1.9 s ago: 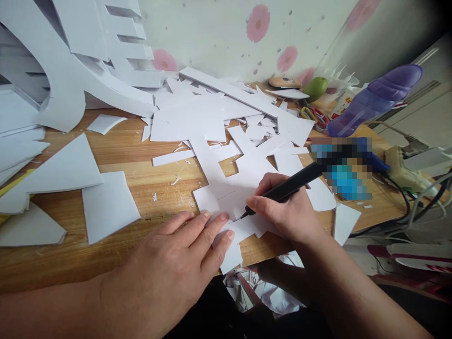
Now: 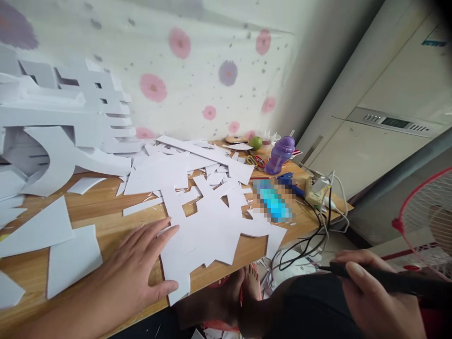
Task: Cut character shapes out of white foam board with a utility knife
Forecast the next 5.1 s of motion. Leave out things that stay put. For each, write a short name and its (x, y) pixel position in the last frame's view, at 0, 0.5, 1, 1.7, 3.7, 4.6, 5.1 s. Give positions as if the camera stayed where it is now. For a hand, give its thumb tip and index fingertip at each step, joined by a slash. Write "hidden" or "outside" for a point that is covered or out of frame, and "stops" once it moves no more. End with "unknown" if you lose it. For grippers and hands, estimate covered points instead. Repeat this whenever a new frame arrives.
white foam board character cutout: (205, 221) (206, 226) (191, 229) (184, 196) (224, 196) (188, 186) (205, 187)
black utility knife: (388, 281) hidden hidden (266, 246) hidden (256, 209) (256, 217)
left hand: (166, 269)/(175, 232) (174, 310)/(187, 234) (144, 330)/(169, 256) outside/(95, 330) (141, 213)/(148, 213) (161, 194)/(164, 189) (155, 197)/(167, 199)

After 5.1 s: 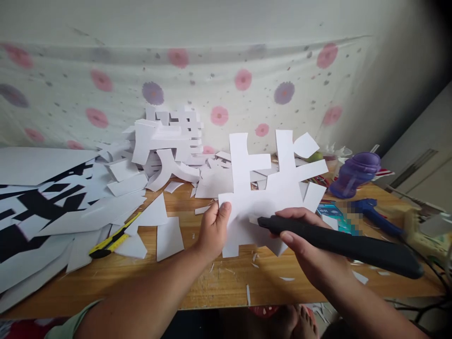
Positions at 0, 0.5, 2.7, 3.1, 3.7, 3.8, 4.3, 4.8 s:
black utility knife: (335, 242) (321, 237) hidden (341, 229) (336, 240) (333, 241) (329, 240) (334, 242)
left hand: (229, 201)/(233, 204) (228, 204)/(232, 213) (231, 211)/(235, 214) (231, 211)/(236, 210) (227, 206)/(231, 213) (228, 208)/(232, 213) (229, 211)/(235, 215) (230, 214)/(236, 214)
right hand: (277, 231)/(278, 217) (261, 225)/(266, 215) unknown

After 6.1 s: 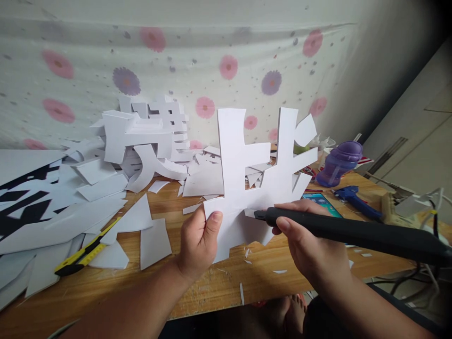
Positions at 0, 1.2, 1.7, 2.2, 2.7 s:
white foam board character cutout: (258, 195) (215, 198) (245, 256) (238, 256) (239, 254)
black utility knife: (343, 232) hidden hidden outside outside
left hand: (218, 213)/(225, 208) (173, 261)/(168, 251) (230, 305)/(234, 290) (197, 309)/(197, 277) (202, 319)/(209, 294)

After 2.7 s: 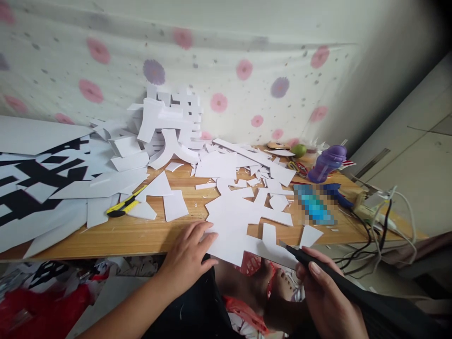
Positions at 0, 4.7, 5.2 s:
white foam board character cutout: (240, 217) (251, 241) (251, 241)
black utility knife: (339, 284) (270, 217) (323, 220)
left hand: (210, 256)/(218, 238) (227, 218)/(225, 217) unknown
right hand: (312, 264)/(307, 253) (246, 215)/(246, 213) (273, 206)/(276, 201)

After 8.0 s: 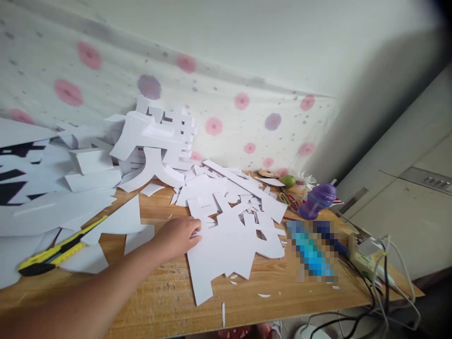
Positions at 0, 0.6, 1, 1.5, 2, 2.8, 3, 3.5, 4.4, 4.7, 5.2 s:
black utility knife: hidden (332, 218) outside (265, 264) (262, 265) (266, 284) (272, 293) (269, 269) (250, 289) (260, 300) (266, 310)
left hand: (200, 235)/(193, 234) (201, 237)/(195, 234) (204, 234)/(203, 227) (209, 272)/(219, 238) (210, 274)/(220, 240) (210, 272)/(220, 241) (209, 271)/(220, 240) (204, 290)/(219, 238) (206, 289)/(219, 237) (205, 288)/(219, 237) (202, 290)/(220, 236)

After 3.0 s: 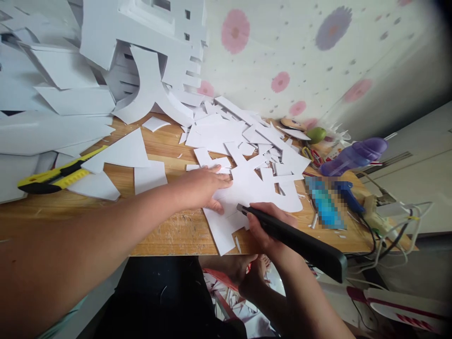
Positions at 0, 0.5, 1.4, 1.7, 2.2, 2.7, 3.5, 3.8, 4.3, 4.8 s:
black utility knife: (293, 239) (297, 219) (271, 233) (282, 244) (290, 254) (321, 211) (277, 190) (278, 190) (277, 187) (285, 181)
left hand: (222, 210)/(233, 185) (216, 224)/(233, 183) (218, 224)/(233, 182) (217, 223)/(233, 182) (215, 224)/(233, 182) (216, 228)/(233, 183) (216, 226)/(232, 184) (215, 224)/(232, 184) (214, 229)/(232, 184) (215, 231)/(231, 184)
right hand: (250, 214)/(249, 210) (248, 200)/(250, 193) (230, 207)/(230, 202) (235, 217)/(235, 212) (238, 222)/(236, 218) (264, 201)/(263, 193) (245, 209)/(241, 206) (247, 210)/(242, 208) (251, 208)/(243, 206) (258, 202)/(252, 201)

